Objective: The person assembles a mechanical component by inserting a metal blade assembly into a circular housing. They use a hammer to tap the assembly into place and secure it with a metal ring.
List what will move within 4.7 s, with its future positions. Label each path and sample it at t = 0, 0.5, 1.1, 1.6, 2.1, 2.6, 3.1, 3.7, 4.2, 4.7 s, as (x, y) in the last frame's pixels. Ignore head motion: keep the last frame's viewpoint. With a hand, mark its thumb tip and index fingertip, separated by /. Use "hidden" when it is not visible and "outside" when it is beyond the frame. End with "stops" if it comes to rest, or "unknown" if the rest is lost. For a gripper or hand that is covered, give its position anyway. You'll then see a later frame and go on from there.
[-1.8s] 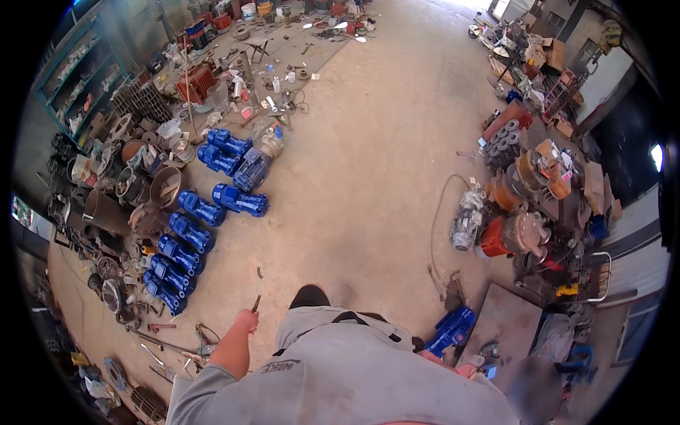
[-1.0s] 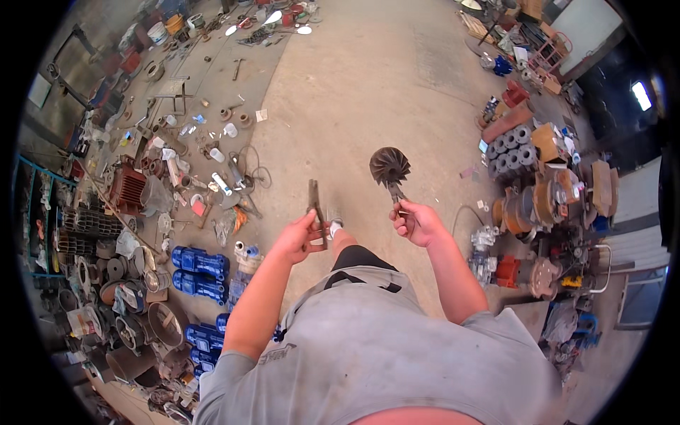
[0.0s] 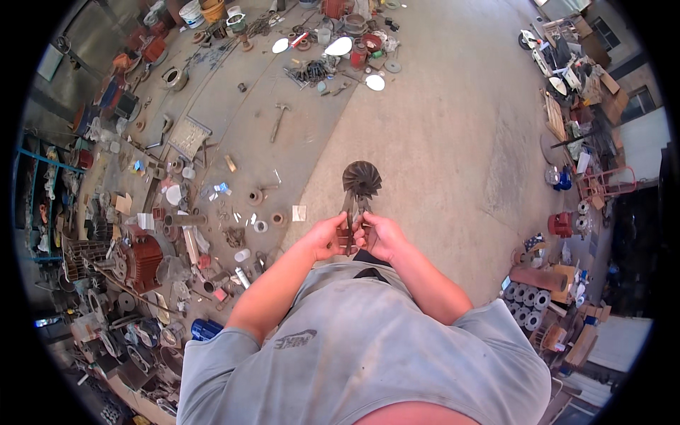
dark bladed metal impeller: (361, 178) (330, 75) (266, 33) (222, 15) outside outside (207, 5) (205, 7) (200, 4) (197, 3)
orange-handled pliers: (347, 218) (327, 97) (269, 46) (224, 25) (198, 4) (195, 1) (195, 4) (193, 8) stops
orange-handled pliers: (363, 215) (340, 93) (280, 38) (236, 16) outside outside (209, 9) (208, 10) (203, 6) (201, 6)
left hand: (343, 212)/(343, 227) (321, 96)/(326, 99) (265, 45)/(273, 43) (222, 25)/(228, 24) (197, 5)/(202, 4) (193, 1)/outside (194, 4)/(200, 0) (191, 7)/(200, 5) (192, 7)/(194, 7) (187, 7)/(188, 7)
right hand: (367, 212)/(361, 219) (341, 91)/(338, 96) (284, 36)/(282, 39) (238, 15)/(237, 16) outside (208, 0)/(207, 3) (206, 11)/(206, 14) (205, 11)/(204, 15) (206, 5)/(203, 6) (206, 4)/(202, 4)

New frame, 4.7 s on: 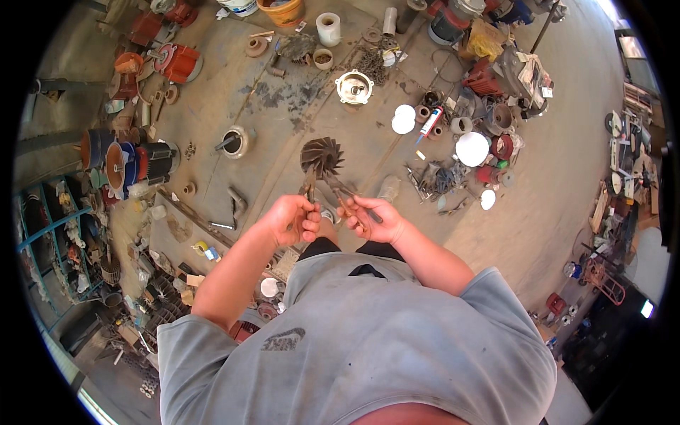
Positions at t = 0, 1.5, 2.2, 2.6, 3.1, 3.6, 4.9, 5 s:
dark bladed metal impeller: (321, 157) (324, 148) (346, 135) (366, 115) (359, 87) stops
orange-handled pliers: (309, 191) (309, 184) (318, 152) (341, 121) (340, 83) (344, 72) stops
orange-handled pliers: (344, 197) (369, 151) (382, 144) (397, 134) (385, 97) (377, 88) stops
left hand: (312, 207)/(315, 207) (301, 217)/(306, 212) (317, 166)/(318, 168) (338, 138)/(339, 139) (341, 86)/(339, 93) (343, 70)/(342, 76) (344, 75)/(343, 80) (344, 75)/(343, 80)
right hand: (359, 195)/(352, 202) (393, 172)/(376, 173) (395, 164)/(384, 166) (408, 153)/(399, 154) (397, 106)/(391, 107) (382, 91)/(378, 94) stops

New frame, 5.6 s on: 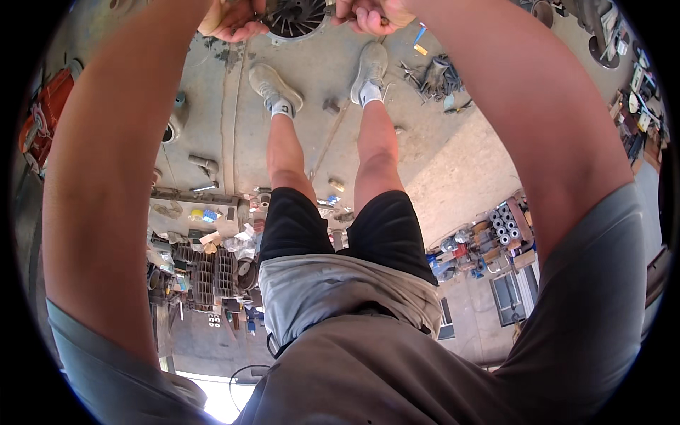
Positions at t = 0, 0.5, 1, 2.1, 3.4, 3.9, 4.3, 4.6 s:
orange-handled pliers: (258, 17) (260, 10) (257, 24) (278, 27) (281, 33) (303, 117) (280, 64) (288, 55)
orange-handled pliers: (345, 15) (345, 12) (359, 33) (309, 21) (307, 30) (313, 122) (284, 61) (292, 55)
left hand: (260, 11)/(264, 20) (265, 11)/(267, 22) (257, 20)/(256, 35) (275, 45)/(257, 47) (287, 50)/(266, 53) (320, 120)/(318, 123) (282, 74)/(273, 67) (294, 71)/(286, 55)
right hand: (337, 18)/(342, 17) (330, 20)/(336, 15) (350, 41)/(354, 44) (311, 27)/(310, 54) (300, 48)/(312, 66) (321, 151)/(324, 141) (397, 139)/(403, 140) (394, 157)/(403, 155)

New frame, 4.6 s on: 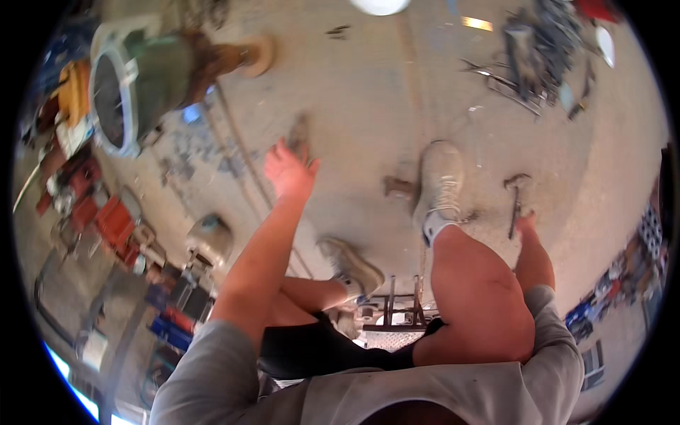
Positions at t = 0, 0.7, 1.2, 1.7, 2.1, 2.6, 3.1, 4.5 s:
orange-handled pliers: (296, 138) (285, 157) stops
claw hammer: (515, 204) (526, 221) (407, 354) (205, 356) (61, 145) (58, 157) (36, 140) hidden
short flanged metal driver: (399, 188) (320, 197) (51, 142) (53, 152) (47, 172) (41, 190) (35, 216) (261, 297)
left hand: (312, 159)/(284, 141) (326, 206)/(309, 178) (93, 100)/(59, 89) (102, 87)/(67, 83) (109, 87)/(71, 84) (115, 83)/(76, 78) (114, 83)/(75, 79) (188, 272)/(190, 261)
right hand: (520, 218)/(530, 209) (510, 200)/(505, 202) (439, 112)/(402, 118) (166, 199)/(227, 163) (58, 160)/(84, 114) (77, 144)/(100, 105) (73, 105)/(108, 50) (353, 351)/(354, 328)

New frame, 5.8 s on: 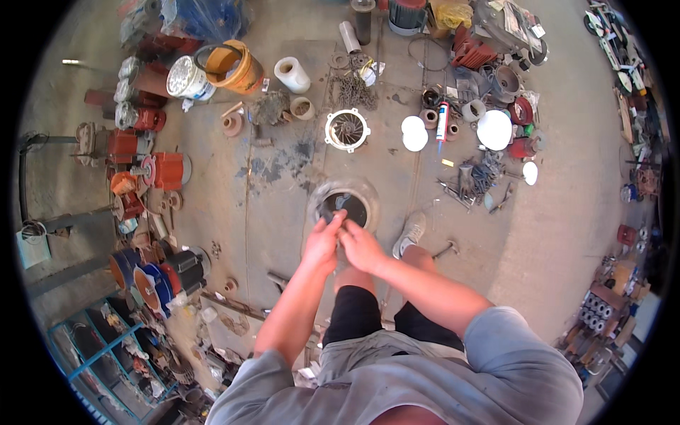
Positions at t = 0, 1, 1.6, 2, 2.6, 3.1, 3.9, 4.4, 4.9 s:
metal kettle with black handle: (343, 207) (376, 190) stops
left hand: (339, 216)/(342, 215) (293, 355)/(290, 355) (305, 380)/(310, 383) (303, 382)/(307, 385) (302, 380)/(306, 384) (303, 379)/(308, 384) stops
right hand: (339, 229)/(338, 220) (383, 183)/(382, 195) (384, 180)/(382, 193) (385, 178)/(383, 190) stops

